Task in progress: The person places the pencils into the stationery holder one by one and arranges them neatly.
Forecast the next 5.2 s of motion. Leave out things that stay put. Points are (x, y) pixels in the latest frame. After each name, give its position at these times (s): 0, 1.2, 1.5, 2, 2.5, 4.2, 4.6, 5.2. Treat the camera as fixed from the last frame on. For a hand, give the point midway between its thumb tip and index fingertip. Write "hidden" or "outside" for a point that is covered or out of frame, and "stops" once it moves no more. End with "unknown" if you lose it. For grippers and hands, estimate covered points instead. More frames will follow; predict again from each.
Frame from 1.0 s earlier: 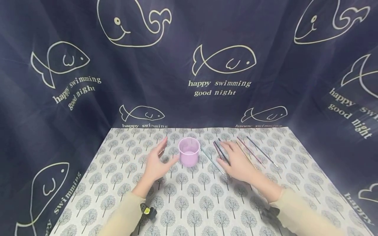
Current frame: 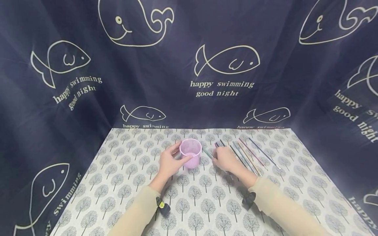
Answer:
teal pencil: (211, 157) (188, 124) (182, 131) (182, 138) (183, 140) stops
red pencil: (216, 146) (216, 146) (216, 146) (216, 146) (216, 146) (223, 158) (221, 160) (206, 124)
right hand: (217, 157) (192, 127) (188, 136) (188, 145) (191, 148) (228, 161) (225, 160) (212, 129)

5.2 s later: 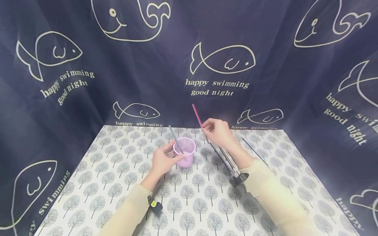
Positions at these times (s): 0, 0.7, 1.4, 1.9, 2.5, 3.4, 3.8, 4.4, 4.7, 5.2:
red pencil: (201, 123) (183, 129) (178, 136) stops
dark navy pencil: (220, 156) (220, 156) (220, 156) (220, 156) (220, 156) (220, 156) (222, 157) (219, 153) (217, 141) (208, 128)
right hand: (207, 129) (188, 134) (184, 143) (184, 143) (191, 138) (221, 140) (222, 152) (222, 152) (220, 140) (211, 127)

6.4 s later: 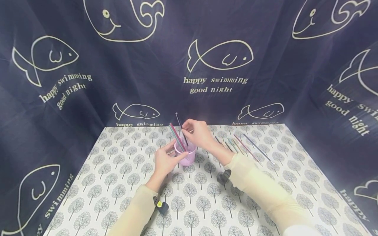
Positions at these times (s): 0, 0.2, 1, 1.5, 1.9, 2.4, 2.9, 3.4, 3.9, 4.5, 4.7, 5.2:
slate blue pencil: (220, 143) (220, 143) (220, 143) (220, 143) (220, 143) (220, 143) (224, 149) (223, 141) (208, 122) (185, 126) (183, 132) (180, 137)
right hand: (186, 129) (185, 133) (185, 138) (200, 125) (217, 127) (226, 142) (229, 152) (227, 143) (213, 124) (188, 129) (185, 134) (184, 144)

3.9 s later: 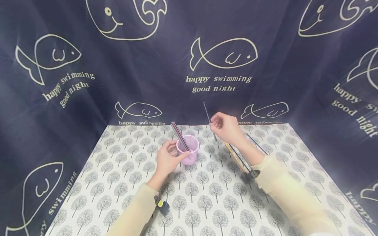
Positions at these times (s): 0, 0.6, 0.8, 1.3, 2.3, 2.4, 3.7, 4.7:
slate blue pencil: (210, 122) (187, 126) (184, 131) (182, 137) stops
right hand: (216, 123) (190, 128) (187, 134) (186, 143) (189, 137) (190, 134) (234, 138) (234, 154)

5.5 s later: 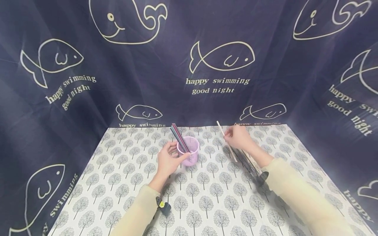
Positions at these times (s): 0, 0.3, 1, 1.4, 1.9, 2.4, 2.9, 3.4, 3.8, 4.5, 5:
yellow pencil: (227, 140) (218, 128) (201, 115) (190, 129) (185, 134) stops
dark green pencil: (239, 158) (239, 158) (239, 158) (239, 158) (239, 158) (239, 158) (239, 158) (239, 158) (239, 158) (238, 156) (233, 147)
right hand: (230, 137) (221, 125) (205, 115) (193, 128) (188, 136) (195, 131) (215, 125) (231, 132) (237, 140) (237, 151) (234, 142)

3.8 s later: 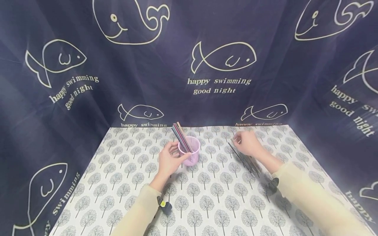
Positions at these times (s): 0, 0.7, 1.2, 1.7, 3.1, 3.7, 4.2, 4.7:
dark green pencil: (239, 157) (238, 156) (234, 147) (218, 124) (188, 134) stops
right hand: (238, 140) (238, 152) (235, 142) (219, 120) (191, 132) (191, 132) (205, 124) (225, 121)

